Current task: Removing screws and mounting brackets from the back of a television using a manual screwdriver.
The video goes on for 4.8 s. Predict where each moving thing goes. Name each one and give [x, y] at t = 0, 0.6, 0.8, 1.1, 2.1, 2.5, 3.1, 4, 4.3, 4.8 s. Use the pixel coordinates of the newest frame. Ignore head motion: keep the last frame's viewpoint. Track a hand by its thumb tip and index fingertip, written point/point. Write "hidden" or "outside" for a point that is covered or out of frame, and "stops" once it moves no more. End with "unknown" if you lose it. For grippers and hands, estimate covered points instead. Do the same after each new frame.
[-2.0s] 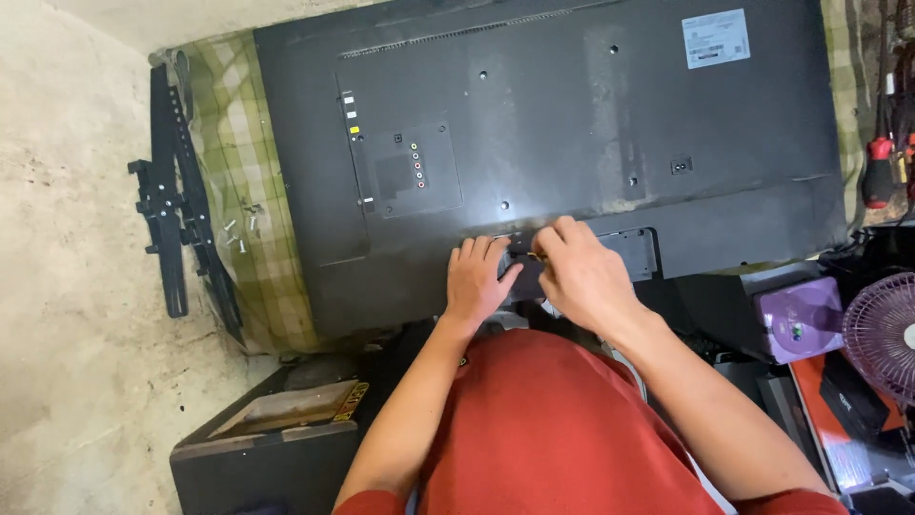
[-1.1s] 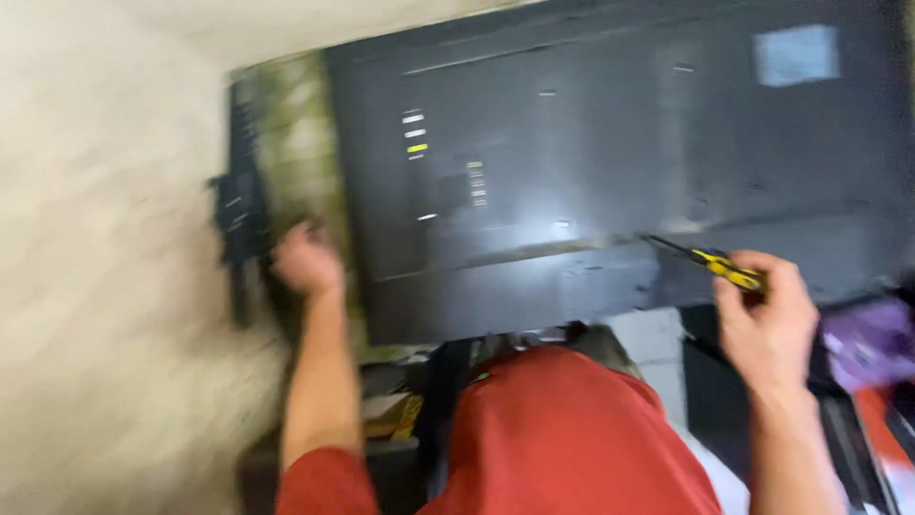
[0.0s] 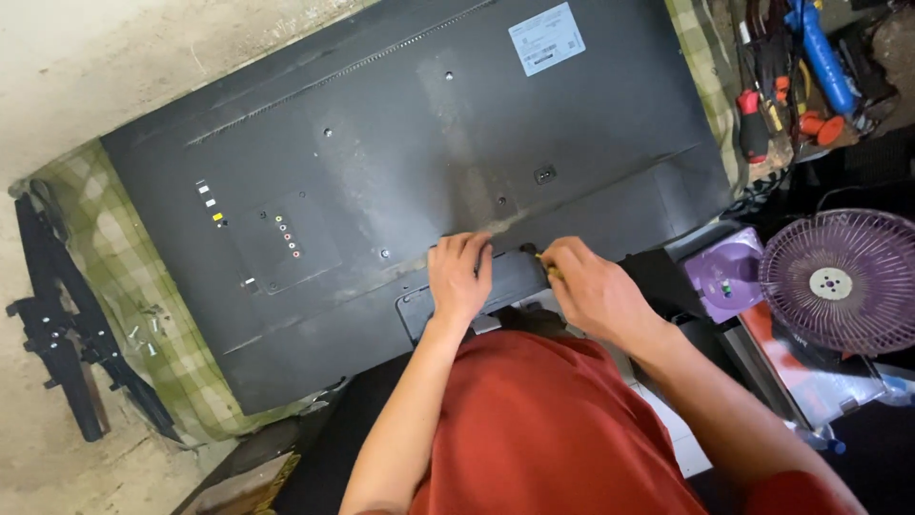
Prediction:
yellow and black screwdriver: [545, 262] [534, 247] [532, 251] [529, 254] [533, 261] [536, 259] [537, 261] [527, 227] [382, 185] [162, 69]
left hand: [485, 244]/[487, 237] [523, 252]/[524, 239] [527, 261]/[531, 251] [522, 257]/[526, 257] [528, 257]/[521, 262] [525, 258]/[519, 256] [536, 261]/[520, 248] [370, 248]/[373, 255] [154, 315]/[144, 323] [154, 311]/[146, 319]
right hand: [558, 270]/[552, 255] [541, 250]/[561, 249] [532, 269]/[540, 263] [536, 275]/[539, 269] [533, 277]/[549, 267] [533, 270]/[550, 256] [546, 270]/[555, 266] [538, 241]/[532, 218] [385, 197]/[385, 170] [161, 77]/[156, 57]

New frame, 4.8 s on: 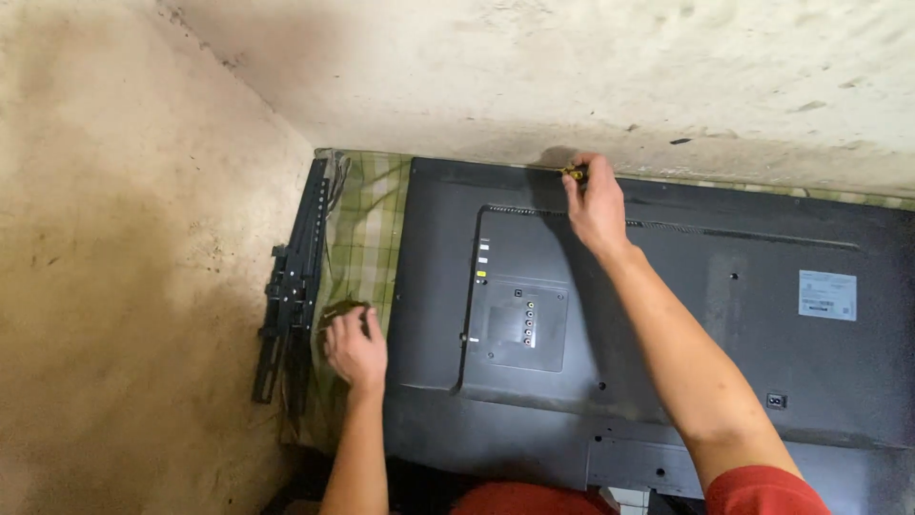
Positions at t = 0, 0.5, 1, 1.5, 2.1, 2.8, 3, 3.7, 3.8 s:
yellow and black screwdriver: [575, 173] [567, 168] [564, 169] [561, 169] hidden hidden hidden [563, 157] [561, 158]
left hand: [373, 312]/[361, 314] [437, 303]/[433, 299] [434, 301]/[431, 298] [433, 302]/[431, 299] [432, 303]/[429, 300] stops
right hand: [567, 176]/[579, 164] [563, 174]/[571, 162] [559, 176]/[568, 163] [560, 177]/[567, 165] [539, 161]/[545, 155] [541, 168]/[552, 170] [547, 169]/[556, 170] [527, 179]/[541, 172] [524, 184]/[540, 179]

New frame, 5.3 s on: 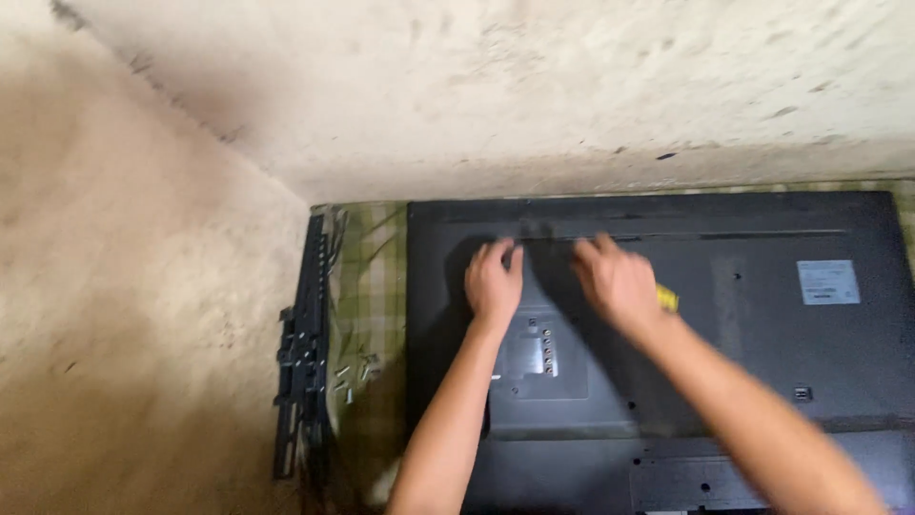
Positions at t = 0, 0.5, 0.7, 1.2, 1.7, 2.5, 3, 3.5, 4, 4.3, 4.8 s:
yellow and black screwdriver: [663, 298] [715, 439] [735, 491] outside outside outside outside outside outside outside outside
left hand: [519, 249]/[511, 243] [538, 198]/[533, 202] [525, 199]/[520, 205] [533, 205]/[525, 207] [388, 314]/[377, 314] [550, 436]/[536, 439] outside [683, 510]/[675, 502] outside/[682, 503] outside [694, 496]/[698, 505]

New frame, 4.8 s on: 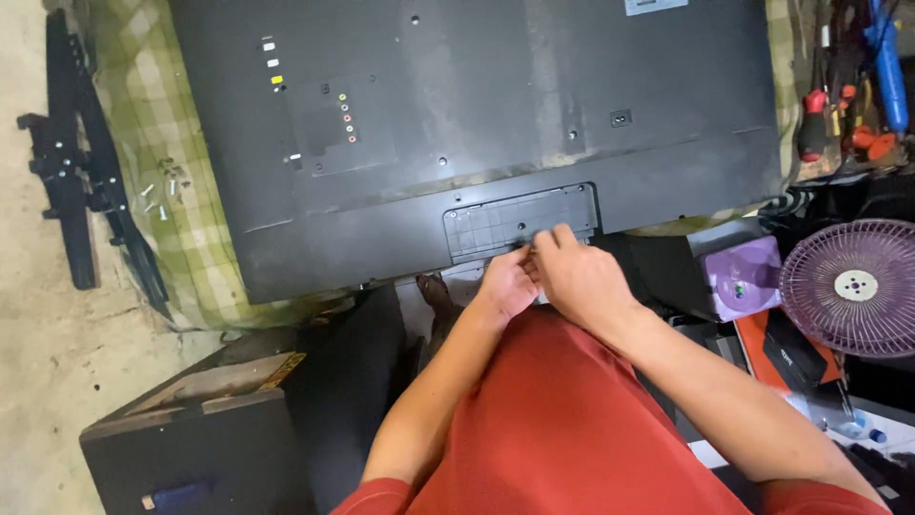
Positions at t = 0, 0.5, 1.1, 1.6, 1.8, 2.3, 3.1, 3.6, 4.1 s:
right hand: [529, 259]/[551, 251] [536, 263]/[547, 256] [547, 255]/[557, 246] [563, 259]/[556, 256] [561, 258]/[553, 257] [543, 247]/[548, 253] [539, 245]/[546, 247] [547, 249]/[553, 247] [552, 259]/[558, 258]

